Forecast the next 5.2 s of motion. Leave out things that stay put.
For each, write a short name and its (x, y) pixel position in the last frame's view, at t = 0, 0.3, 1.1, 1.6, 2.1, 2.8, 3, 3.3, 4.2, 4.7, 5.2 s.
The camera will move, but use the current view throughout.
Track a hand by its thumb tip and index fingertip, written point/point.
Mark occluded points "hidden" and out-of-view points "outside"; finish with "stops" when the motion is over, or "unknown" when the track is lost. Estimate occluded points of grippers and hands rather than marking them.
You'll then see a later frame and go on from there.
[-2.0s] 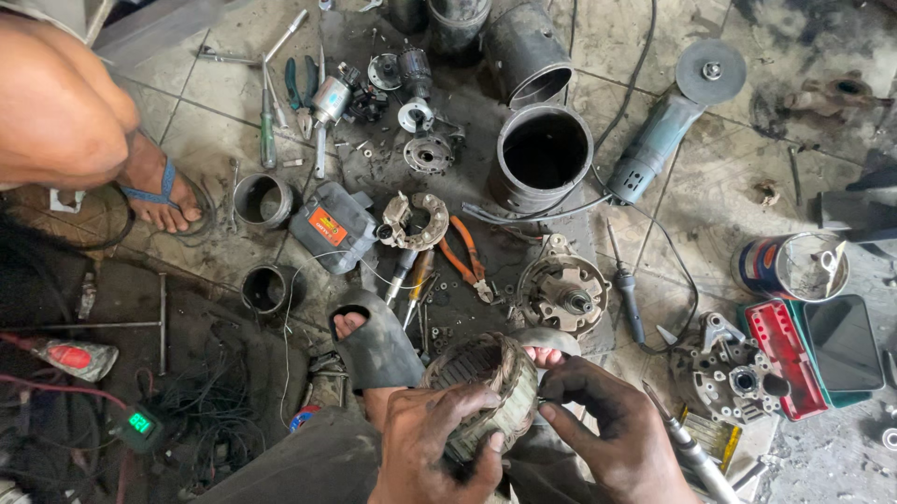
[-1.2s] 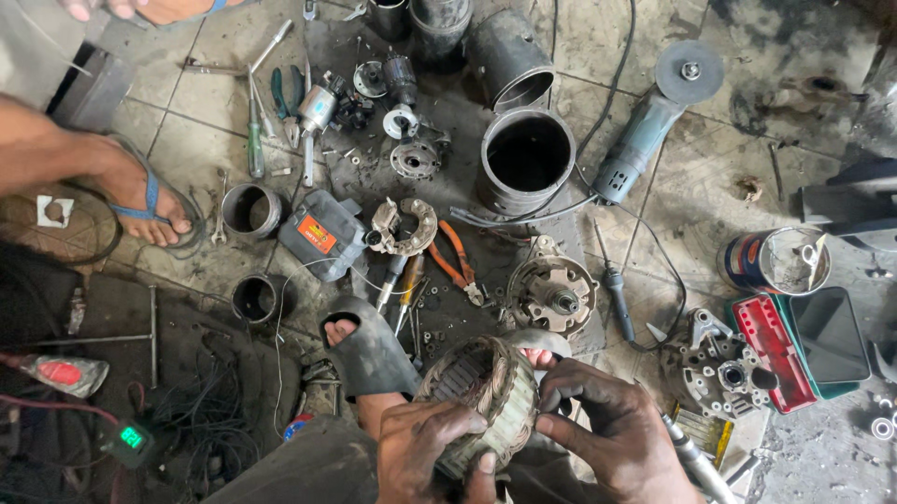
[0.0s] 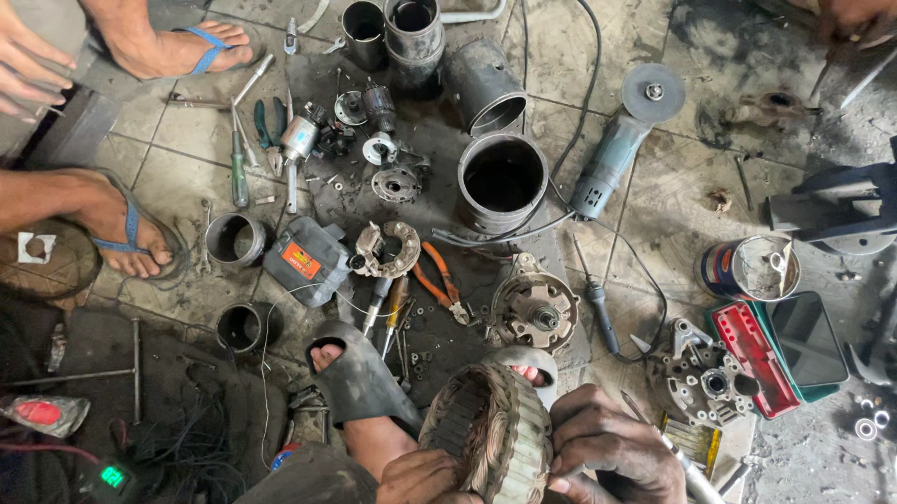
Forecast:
round alternator stator ring: (486, 431) (488, 436) (501, 438) (492, 426) (486, 416) (577, 320) (696, 192) (701, 181) (671, 210) stops
horseshoe-shaped alternator rectifier: (385, 249) (385, 249) (385, 249) (385, 249) (385, 249) (385, 249) (385, 249) (385, 249) (376, 245) (402, 251) (457, 357)
left hand: (488, 494)/(471, 467) (486, 493)/(475, 469) (486, 500)/(488, 480) (494, 476)/(473, 445) (466, 443)/(453, 422) (502, 323)/(473, 285) (322, 284)/(321, 251) (158, 305)/(163, 276) outside outside (378, 432)/(374, 387)
right hand: (548, 488)/(557, 465) (551, 490)/(562, 472) (563, 468)/(569, 453) (565, 439)/(561, 429) (653, 323)/(642, 327) (622, 317)/(616, 299) (699, 206)/(711, 212) (684, 177)/(699, 180) (403, 284)/(387, 251) (409, 274)/(419, 249) (500, 352)/(479, 334)

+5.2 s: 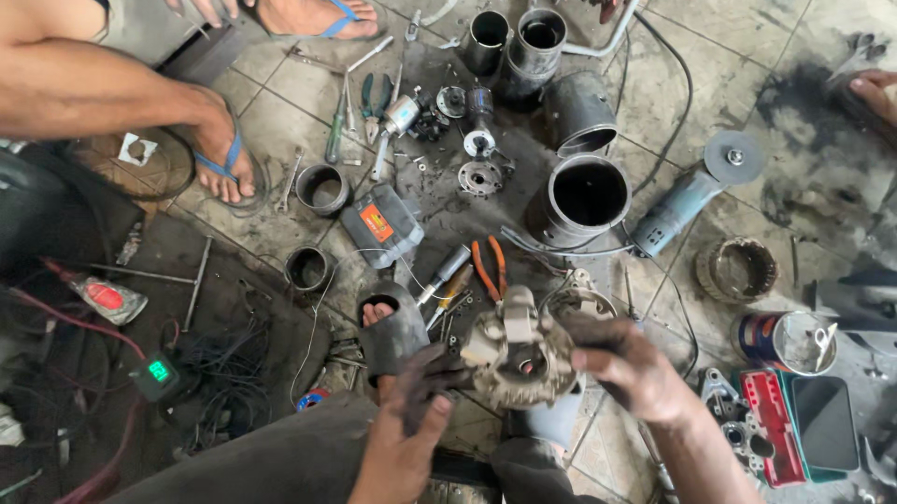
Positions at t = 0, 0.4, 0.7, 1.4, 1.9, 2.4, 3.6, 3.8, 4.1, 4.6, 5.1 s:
horseshoe-shaped alternator rectifier: (519, 357) (512, 419) (529, 450) (514, 448) (517, 486) (529, 451) (493, 427) (496, 418) (498, 417) (502, 415) (510, 416)
left hand: (443, 401)/(439, 361) (506, 460)/(486, 403) (510, 489)/(501, 434) (514, 471)/(498, 424) (488, 440)/(494, 429) (517, 488)/(517, 430) (497, 458)/(485, 408) (498, 458)/(487, 406) (497, 455)/(487, 404) (501, 451)/(489, 403) (509, 434)/(492, 395)
right hand: (576, 362)/(547, 341) (572, 426)/(544, 405) (592, 460)/(562, 397) (566, 422)/(557, 404) (566, 424)/(559, 411) (577, 423)/(551, 392) (531, 469)/(519, 428) (544, 468)/(519, 423) (530, 465)/(518, 425) (534, 452)/(528, 425) (542, 418)/(534, 404)

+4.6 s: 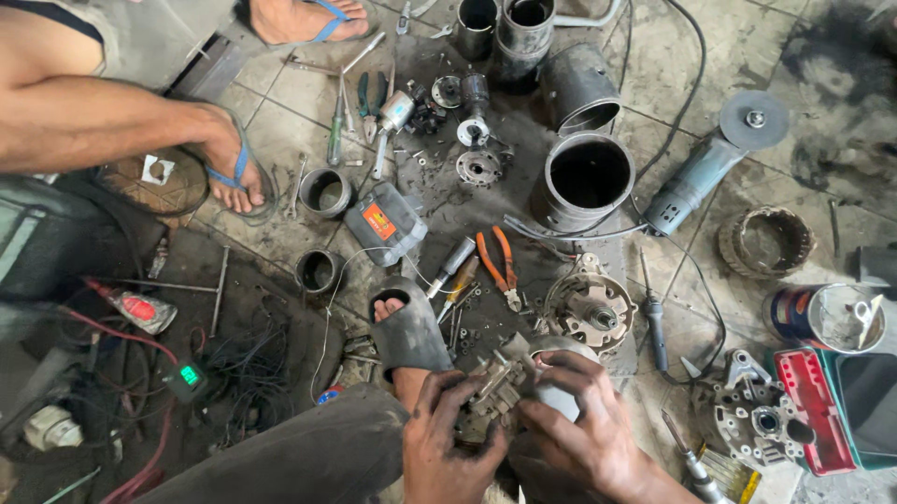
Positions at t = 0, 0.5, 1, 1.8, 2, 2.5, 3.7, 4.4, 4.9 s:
horseshoe-shaped alternator rectifier: (496, 389) (498, 397) (502, 360) (465, 310) (456, 322) (441, 335) (446, 330) (440, 325) (440, 325)
soldering iron with dark blue handle: (653, 309) (653, 309) (653, 309) (653, 309) (653, 309) (649, 307) (602, 266) (592, 277) (542, 324)
left hand: (498, 424)/(481, 377) (507, 408)/(487, 371) (508, 363)/(491, 349) (486, 321)/(466, 289) (470, 333)/(448, 296) (440, 345)/(425, 318) (454, 368)/(461, 306) (448, 300)/(442, 297) (449, 289)/(444, 290)
right hand: (531, 423)/(518, 395) (540, 391)/(528, 376) (541, 395)/(542, 374) (673, 416)/(687, 402) (642, 385)/(655, 369) (632, 337)/(668, 310) (604, 273)/(599, 246) (581, 290)/(598, 276) (543, 327)/(535, 298)

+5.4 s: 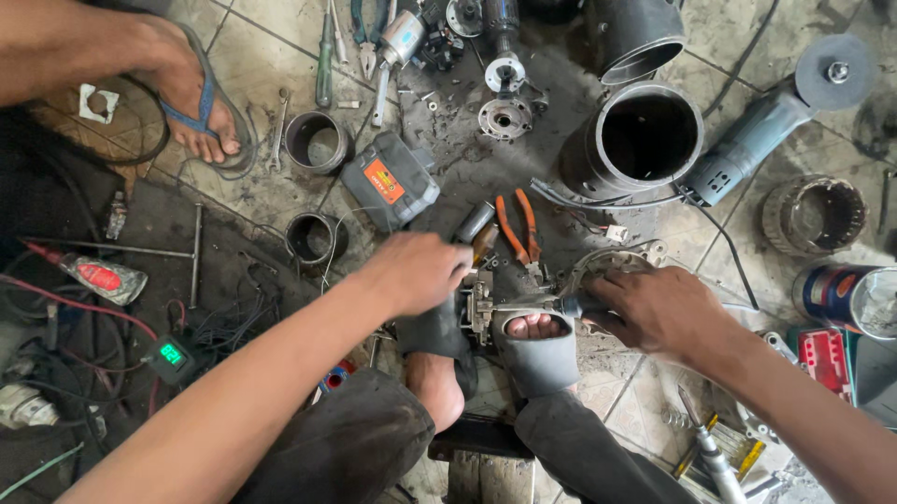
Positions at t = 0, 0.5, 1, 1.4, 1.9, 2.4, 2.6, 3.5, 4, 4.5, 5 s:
left hand: (460, 273)/(457, 271) (458, 308)/(454, 301) (465, 307)/(456, 305) (466, 311)/(456, 304) (465, 313)/(457, 307) (465, 312)/(456, 306) (465, 313)/(457, 304) stops

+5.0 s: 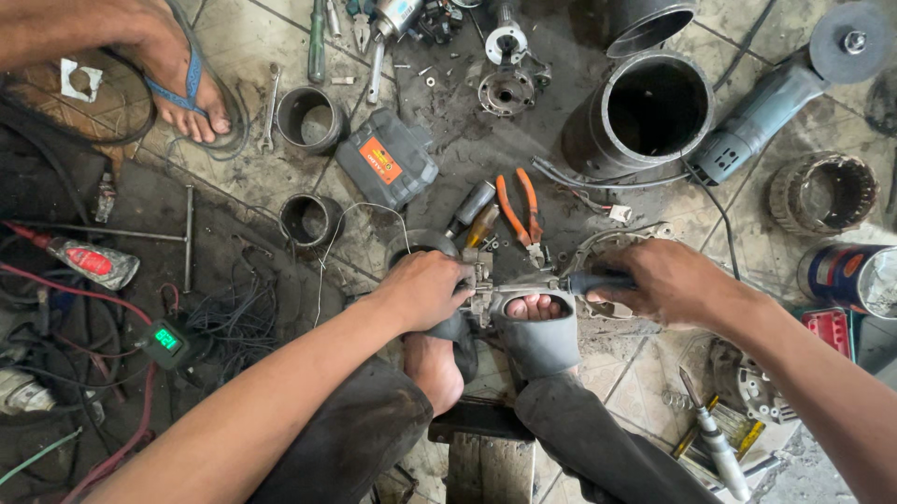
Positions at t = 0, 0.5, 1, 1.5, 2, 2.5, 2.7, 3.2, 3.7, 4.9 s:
left hand: (470, 296)/(465, 282) (473, 298)/(461, 286) (472, 295)/(459, 286) (472, 296)/(456, 287) (475, 296)/(460, 287) (474, 297)/(458, 285) (475, 296)/(457, 286) (474, 297)/(454, 288) (475, 298)/(456, 290) (462, 248)/(452, 204)

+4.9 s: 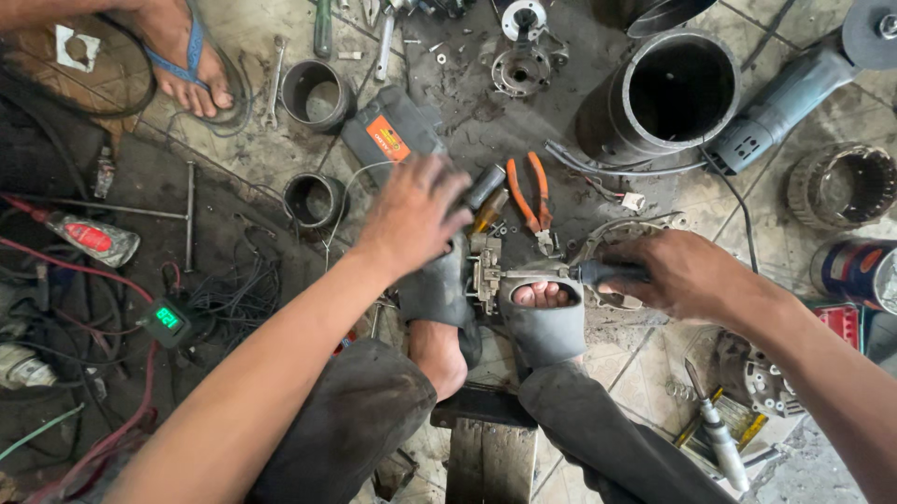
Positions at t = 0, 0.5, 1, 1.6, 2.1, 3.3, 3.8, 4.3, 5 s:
soldering iron with dark blue handle: (587, 272) (587, 272) (585, 271) (587, 275) (588, 275) (589, 278) (581, 295) (581, 316) (578, 322)
left hand: (471, 227)/(462, 181) (490, 316)/(495, 238) (487, 315)/(493, 238) (483, 313)/(488, 238) (485, 314)/(491, 238) (486, 314)/(491, 237) (486, 316)/(494, 242) stops
right hand: (597, 288)/(597, 260) (600, 291)/(596, 260) (597, 289)/(594, 260) (600, 295)/(592, 261) (599, 297)/(591, 265) (603, 297)/(592, 268) (608, 309)/(614, 287) (592, 340)/(604, 322) (580, 344)/(592, 324)

